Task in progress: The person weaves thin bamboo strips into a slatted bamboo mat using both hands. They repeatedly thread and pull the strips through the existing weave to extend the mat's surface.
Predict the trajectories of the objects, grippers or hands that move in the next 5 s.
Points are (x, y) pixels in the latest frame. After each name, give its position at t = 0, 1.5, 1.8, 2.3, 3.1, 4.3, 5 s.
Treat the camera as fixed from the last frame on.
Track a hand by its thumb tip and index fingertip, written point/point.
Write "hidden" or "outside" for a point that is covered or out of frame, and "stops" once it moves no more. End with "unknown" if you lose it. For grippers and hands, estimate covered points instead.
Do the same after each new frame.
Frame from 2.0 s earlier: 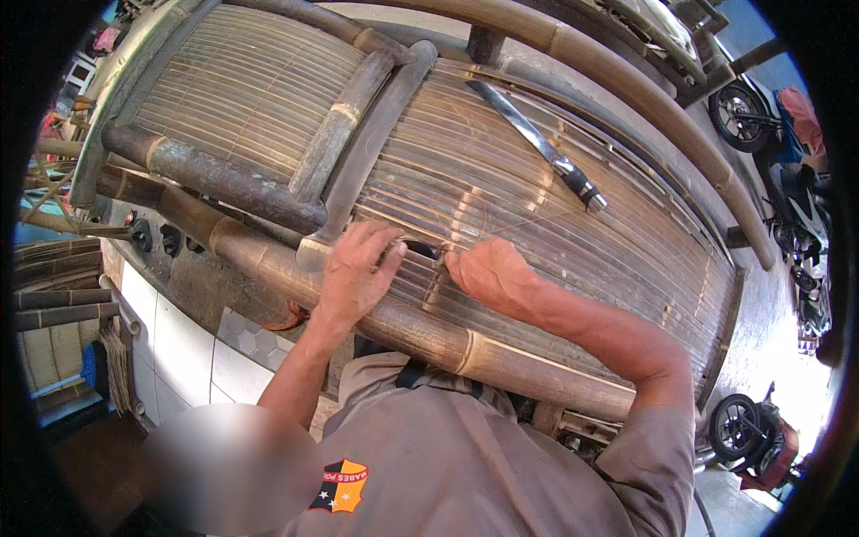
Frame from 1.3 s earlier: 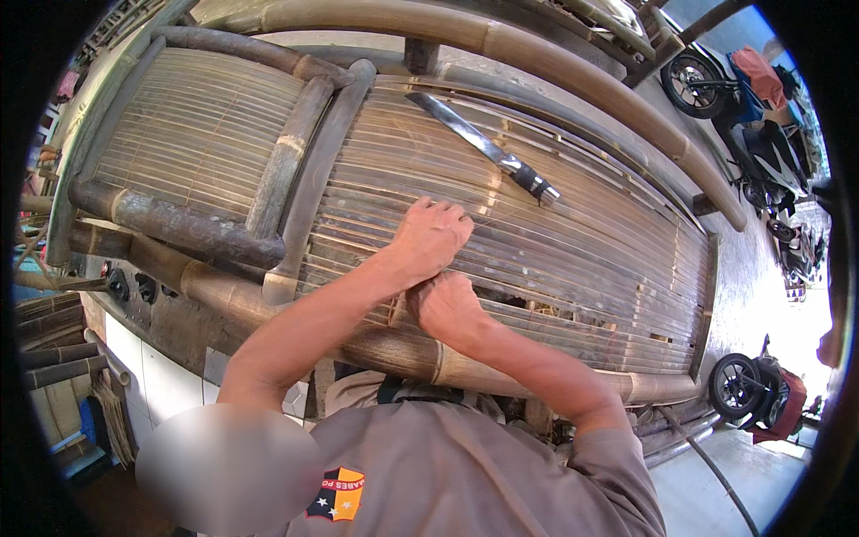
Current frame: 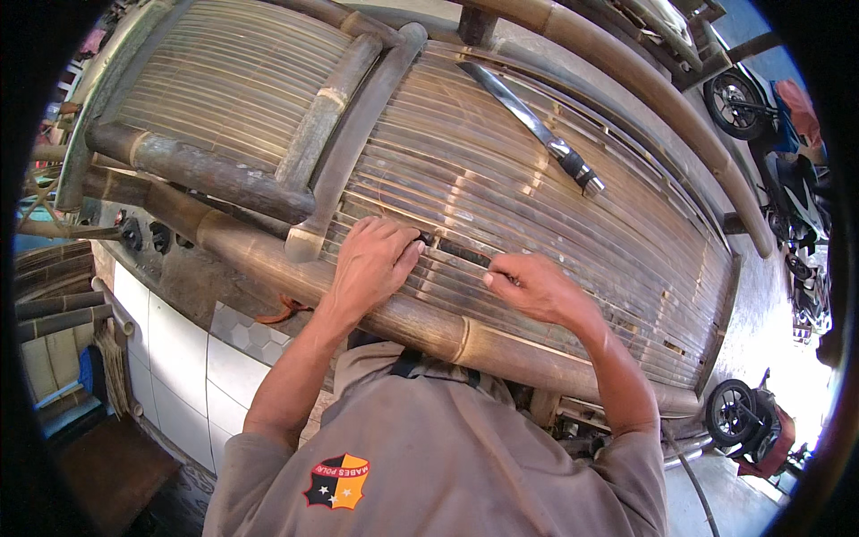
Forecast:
thin orange binding string: (454, 264) (429, 249) (433, 276) (462, 308) (428, 256) (423, 236) (423, 266)
left hand: (419, 245)/(415, 234) (421, 245)/(433, 247) (420, 267)/(424, 261) (420, 260)/(419, 234) (440, 268)/(420, 249) (447, 260)/(440, 252) (414, 235)/(414, 214)
right hand: (489, 279)/(499, 280) (434, 251)/(424, 256) (445, 284)/(447, 280) (539, 371)/(548, 373) (443, 243)/(424, 223) (412, 223)/(421, 251) (530, 282)/(536, 279)

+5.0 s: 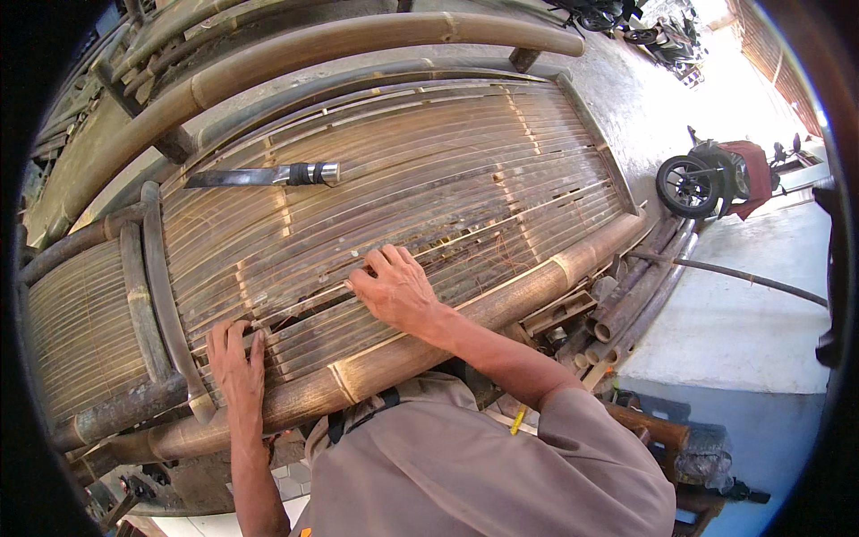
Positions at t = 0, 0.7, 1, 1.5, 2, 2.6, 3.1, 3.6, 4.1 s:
long thin bamboo slat: (416, 255) (416, 259) (413, 262) (358, 281) (349, 292) (373, 281) (365, 290) (355, 290) (350, 292)
thin orange binding string: (272, 352) (272, 352) (272, 352) (272, 352) (272, 352) (250, 324) (278, 320) (268, 323) (289, 324)
left hand: (255, 336)/(241, 323) (254, 333)/(234, 328) (254, 335)/(238, 328) (272, 336)/(259, 328) (266, 328)/(261, 324) (268, 320)/(263, 334) (233, 312)/(260, 324) (222, 332)/(231, 343) (250, 330)/(255, 351)
right hand: (359, 289)/(363, 282) (348, 278)/(372, 280) (350, 280)/(368, 281) (367, 273)/(389, 273) (348, 294)/(355, 285) (230, 170)/(254, 180) (279, 341)/(295, 335) (267, 334)/(276, 340) (267, 333)/(272, 342)

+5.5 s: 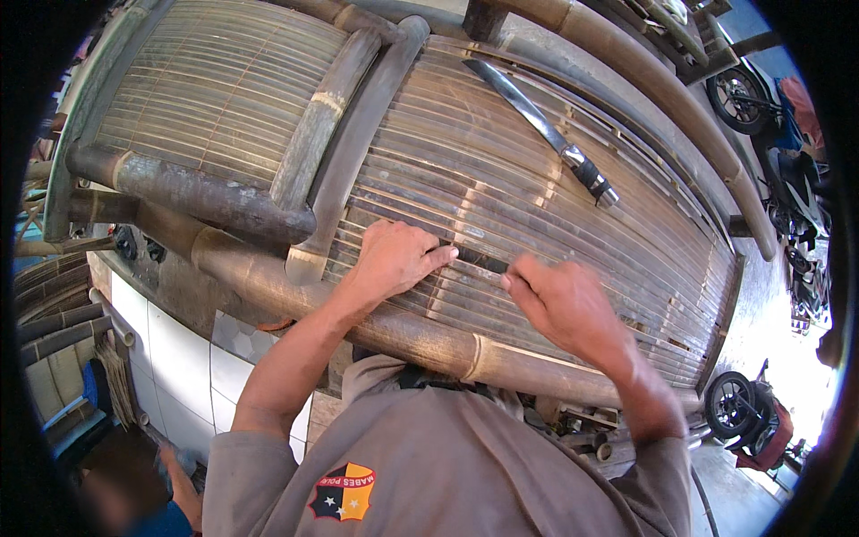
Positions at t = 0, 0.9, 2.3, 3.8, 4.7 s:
long thin bamboo slat: (502, 279) (555, 303) (572, 303) (564, 304) (573, 308)
thin orange binding string: (476, 270) (437, 265) (439, 259) (460, 256) (445, 347)
left hand: (450, 256)/(426, 257) (428, 263)/(429, 261) (434, 255)/(418, 253) (436, 254)/(419, 254) (495, 266)/(488, 253)
right hand: (516, 286)/(529, 282) (449, 267)/(455, 267) (459, 250)/(429, 232) (481, 224)/(486, 256) (492, 415)/(497, 410)

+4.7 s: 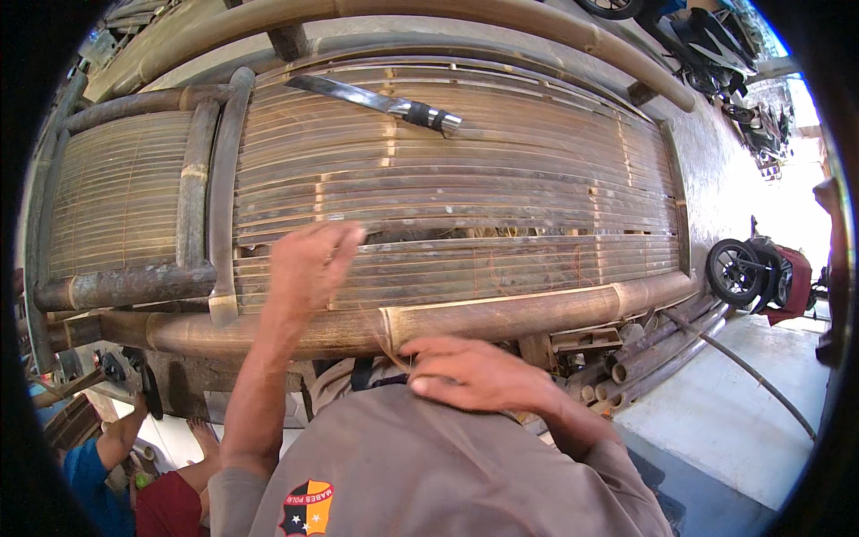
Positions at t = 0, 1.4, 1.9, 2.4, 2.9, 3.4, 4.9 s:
long thin bamboo slat: (463, 242) (504, 241) (488, 242) (488, 242) (476, 241) (463, 241) (482, 243)
thin orange binding string: (383, 336) (328, 280) stops
thin orange binding string: (470, 273) (615, 331) (482, 245) (488, 219) (431, 188) (420, 203) (505, 232)
left hand: (360, 238)/(356, 230) (483, 265)/(484, 249) (507, 176)/(472, 194) (479, 236)/(449, 228) (452, 206)/(450, 237) (456, 229)/(440, 245) (476, 237)/(451, 248)
right hand: (419, 378)/(431, 373) (703, 372)/(692, 373) (596, 233)/(590, 228) (563, 61)/(544, 92) (483, 211)/(493, 213) (465, 242)/(466, 251) (534, 226)/(542, 224)

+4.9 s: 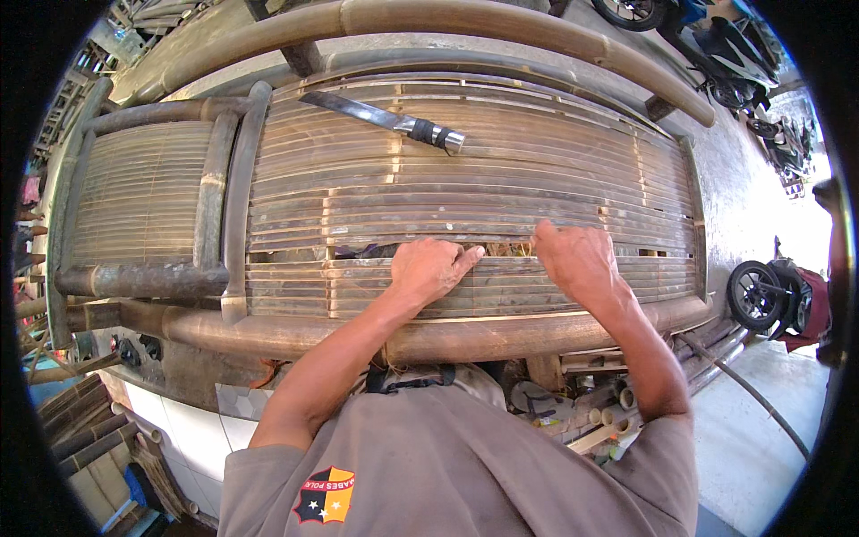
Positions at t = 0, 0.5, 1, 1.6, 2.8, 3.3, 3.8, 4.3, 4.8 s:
long thin bamboo slat: (486, 260) (474, 259) (474, 262) (474, 258) (477, 260) (525, 258) (473, 256) (482, 258) (485, 258)
thin orange binding string: (507, 251) (475, 260) (473, 268) (477, 278) (478, 268) (466, 255) (511, 304) (470, 281) (470, 281)
left hand: (480, 255)/(456, 264) (469, 258)/(469, 248) (461, 265)/(462, 256) (463, 259)/(451, 262) (469, 260)/(458, 265) (464, 264)/(457, 259) (460, 264)/(456, 255) (562, 273)/(567, 251) (586, 278)/(553, 261)
right hand: (538, 245)/(547, 244) (475, 257)/(467, 270) (485, 260)/(486, 255) (527, 265)/(514, 282) (489, 252)/(493, 262) (464, 243)/(466, 265) (566, 361)/(568, 366) (570, 300)/(583, 299) (645, 296)/(643, 298)

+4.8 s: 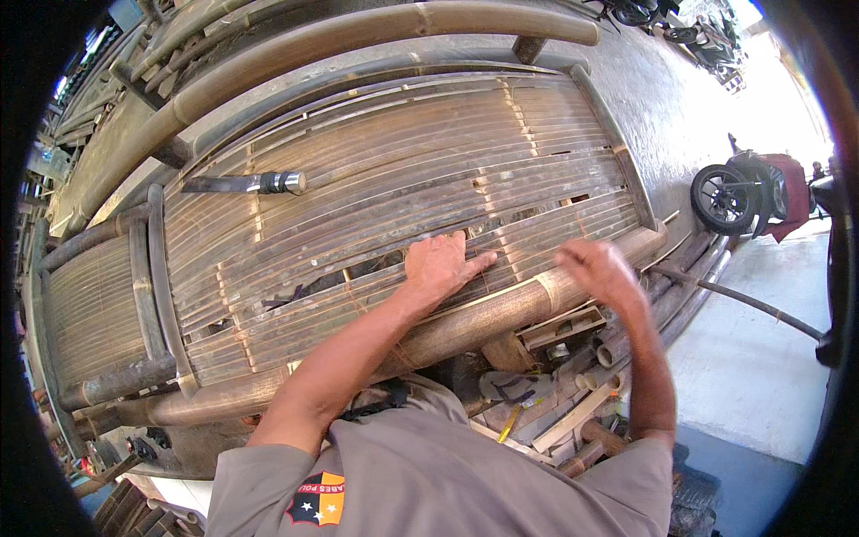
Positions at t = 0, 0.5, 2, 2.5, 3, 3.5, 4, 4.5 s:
thin orange binding string: (494, 264) (473, 237) (476, 254) (480, 239) (475, 241) (472, 251) (489, 244) (478, 244)
left hand: (491, 257)/(455, 250) (453, 230)/(459, 245) (474, 215)/(465, 238) (477, 241)/(456, 255) (470, 240)/(462, 249) (461, 256)/(463, 247) (469, 243)/(455, 254) (470, 243)/(458, 254)
right hand: (564, 253)/(566, 255) (494, 236)/(498, 231) (468, 234)/(469, 250) (511, 235)/(513, 227) (486, 235)/(487, 243) (475, 244)/(482, 240) (602, 245)/(627, 223) (495, 248)/(503, 225)

